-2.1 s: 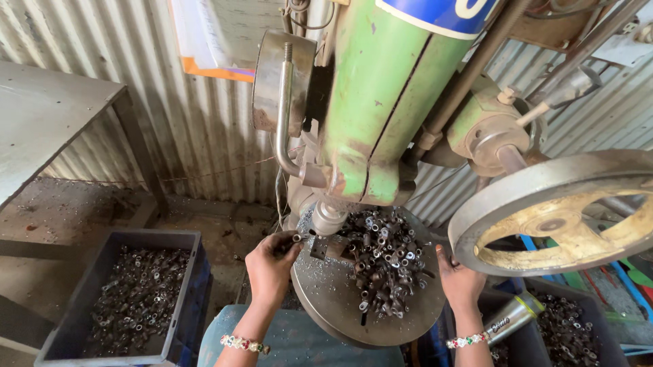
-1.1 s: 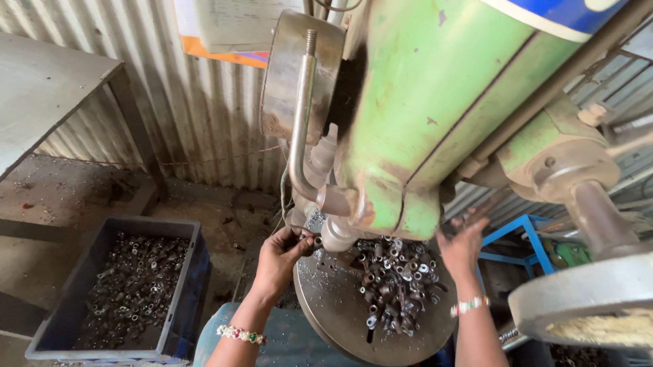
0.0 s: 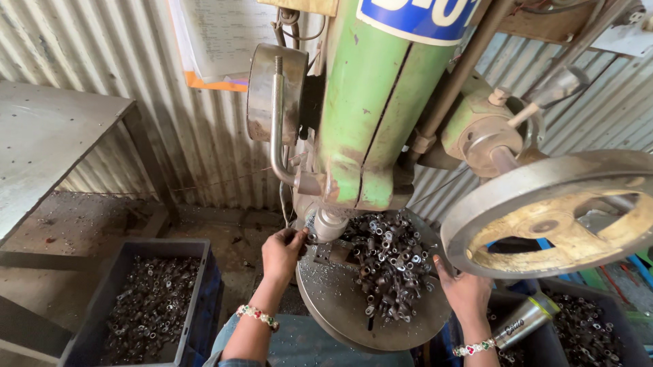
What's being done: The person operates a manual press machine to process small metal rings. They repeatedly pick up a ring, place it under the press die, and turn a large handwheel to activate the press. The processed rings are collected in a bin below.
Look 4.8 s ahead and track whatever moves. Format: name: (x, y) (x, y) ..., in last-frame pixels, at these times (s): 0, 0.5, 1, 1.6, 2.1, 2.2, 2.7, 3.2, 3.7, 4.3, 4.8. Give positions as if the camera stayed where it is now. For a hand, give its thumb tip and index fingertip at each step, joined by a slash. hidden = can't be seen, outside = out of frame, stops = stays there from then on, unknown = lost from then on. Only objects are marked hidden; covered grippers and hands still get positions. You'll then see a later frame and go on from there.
large handwheel with feed levers: (548, 221) (539, 280) (531, 241) (541, 213) (562, 217) (567, 223) (563, 262) (569, 246) (575, 240) (564, 275) (545, 234)
small metal ring fitting: (307, 240) hidden hidden hidden (298, 238) (303, 236) (315, 248) (305, 246) (308, 243) (313, 243) (255, 230)
left hand: (304, 230)/(302, 237) (227, 244)/(260, 252) (303, 292)/(308, 317) (311, 307)/(328, 328) (294, 232)/(291, 235) (302, 230)/(301, 231) (312, 232)/(316, 233) (295, 237)/(292, 239) (298, 237)/(293, 240) (309, 236)/(307, 238) (241, 226)/(238, 228)
right hand: (437, 259)/(455, 252) (435, 246)/(464, 241) (435, 244)/(461, 235) (432, 243)/(456, 230) (434, 242)/(458, 232) (435, 243)/(459, 232) (436, 244)/(462, 238) (434, 244)/(459, 237) (434, 244)/(458, 235) (421, 206)/(453, 187) (447, 261)/(470, 250)

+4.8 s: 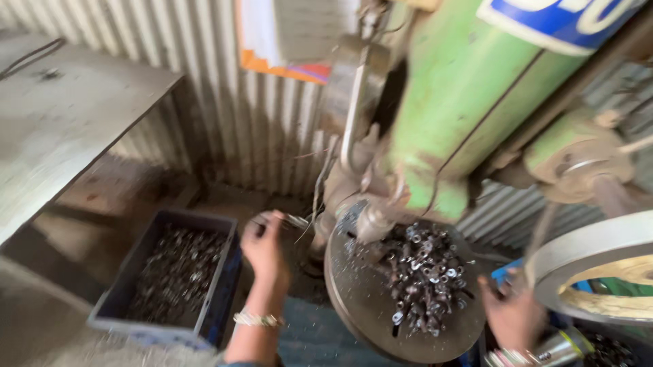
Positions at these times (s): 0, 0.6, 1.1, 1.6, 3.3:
large handwheel with feed levers: (602, 270) (619, 241) (555, 243) (610, 249) (536, 223)
small metal ring fitting: hidden hidden (347, 276) (335, 235) (330, 225)
left hand: (278, 214)/(274, 215) (387, 305)/(385, 295) (356, 279)/(349, 276) (332, 227)/(331, 233) (326, 214)/(324, 218)
right hand: (482, 281)/(509, 273) (479, 268)/(497, 281) (478, 267)/(501, 269) (479, 269)/(499, 278) (473, 264)/(503, 259)

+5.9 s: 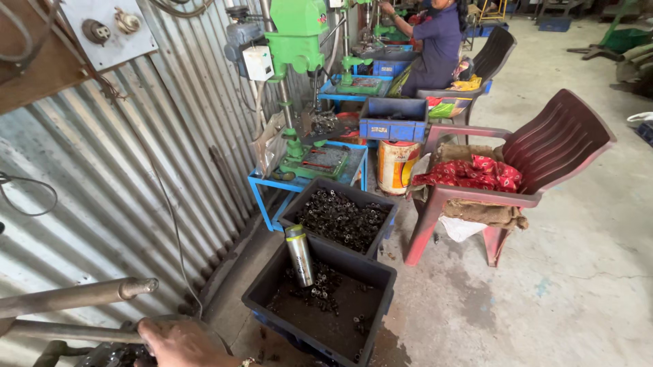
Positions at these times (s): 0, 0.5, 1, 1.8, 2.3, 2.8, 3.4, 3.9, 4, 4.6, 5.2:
large handwheel with feed levers: (71, 326) outside (145, 269) (212, 222) (186, 234) (165, 243) (225, 245) (172, 279) (161, 287) (158, 213) (152, 207)
right hand: (126, 358)/(137, 331) (130, 363)/(140, 324) (153, 339)/(150, 312) (149, 328)/(153, 298) (84, 336)/(103, 290) (151, 344)/(149, 325) (143, 331)/(154, 291) (105, 306)/(122, 279) (146, 332)/(157, 297) (153, 337)/(153, 319) (157, 333)/(163, 316)

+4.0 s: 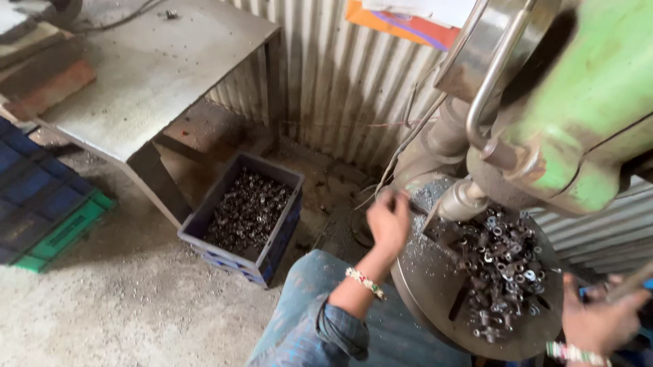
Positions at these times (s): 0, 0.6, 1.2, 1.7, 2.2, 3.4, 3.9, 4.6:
large handwheel with feed levers: (633, 282) outside outside outside outside outside outside outside
small metal ring fitting: hidden hidden (473, 301) (443, 286) (417, 216) (392, 196) (413, 211) (419, 213)
left hand: (399, 187)/(394, 189) (433, 288)/(439, 279) (461, 320)/(471, 313) (442, 291)/(451, 275) (415, 222)/(412, 211) (391, 184)/(390, 194) (414, 192)/(407, 203) (431, 198)/(428, 212)
right hand: (562, 269)/(609, 275) (562, 278)/(585, 278) (561, 279)/(584, 284) (565, 281)/(608, 276) (567, 282)/(615, 276) (565, 281)/(623, 282) (562, 287)/(614, 287) (573, 189)/(644, 179)

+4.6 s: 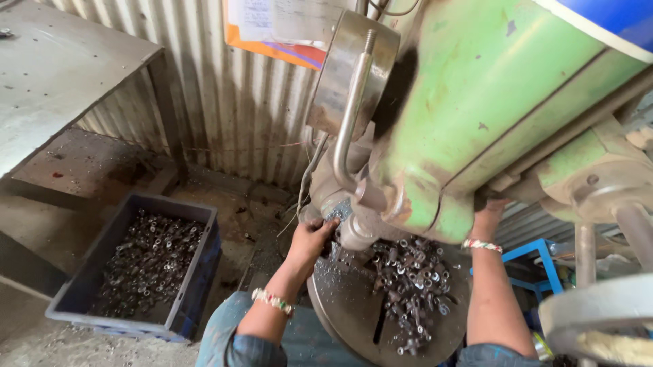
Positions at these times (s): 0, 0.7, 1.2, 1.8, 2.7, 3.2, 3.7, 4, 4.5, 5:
large handwheel with feed levers: (607, 324) (595, 253) (619, 249) (646, 270) (649, 331) (634, 284) (609, 247) (616, 260) (620, 339) (526, 236)
small metal ring fitting: (330, 234) (257, 249) hidden hidden hidden hidden hidden hidden hidden hidden
small metal ring fitting: hidden hidden (390, 319) (325, 264) (333, 239) (330, 235) (325, 233) (326, 231) (332, 240) (298, 230)
left hand: (338, 218)/(338, 232) (264, 248)/(265, 247) (400, 353)/(398, 338) (330, 277)/(319, 270) (331, 234)/(335, 234) (325, 224)/(325, 227) (317, 212)/(313, 228) (319, 213)/(314, 226) (331, 225)/(333, 235) (280, 207)/(283, 218)
right hand: (454, 190)/(499, 176) (465, 273)/(495, 266) (464, 273)/(473, 272) (465, 272)/(489, 272) (460, 256)/(495, 250) (452, 212)/(496, 201) (459, 278)/(491, 283) (457, 281)/(485, 289) (451, 233)/(497, 223) (458, 255)/(501, 248)

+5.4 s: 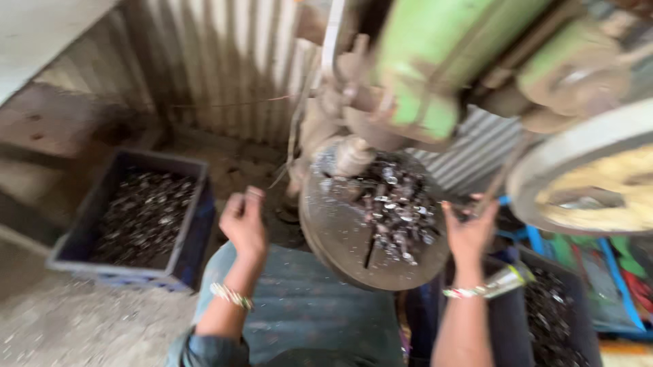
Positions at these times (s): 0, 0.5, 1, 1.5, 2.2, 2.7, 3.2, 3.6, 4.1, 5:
large handwheel with feed levers: (597, 178) (589, 162) (596, 179) (615, 195) (613, 208) (607, 172) (607, 197) (586, 230) (514, 175) (593, 165)
small metal ring fitting: hidden (351, 209) (306, 176) (325, 174) (324, 174) (317, 172) (324, 174) (325, 173) (214, 155) hidden
left hand: (250, 188)/(254, 196) (362, 224)/(355, 217) (302, 175)/(298, 177) (317, 170)/(318, 168) (323, 167)/(325, 168) (310, 158)/(307, 171) (323, 164)/(322, 176) (328, 161)/(326, 175) (202, 149)/(196, 163) (370, 246)/(367, 233)
right hand: (445, 207)/(477, 198) (442, 203)/(464, 206) (446, 202)/(469, 199) (446, 203)/(477, 198) (439, 140)/(494, 123) (445, 212)/(479, 201) (441, 209)/(476, 199) (443, 121)/(480, 111) (459, 214)/(476, 212) (446, 203)/(464, 203)

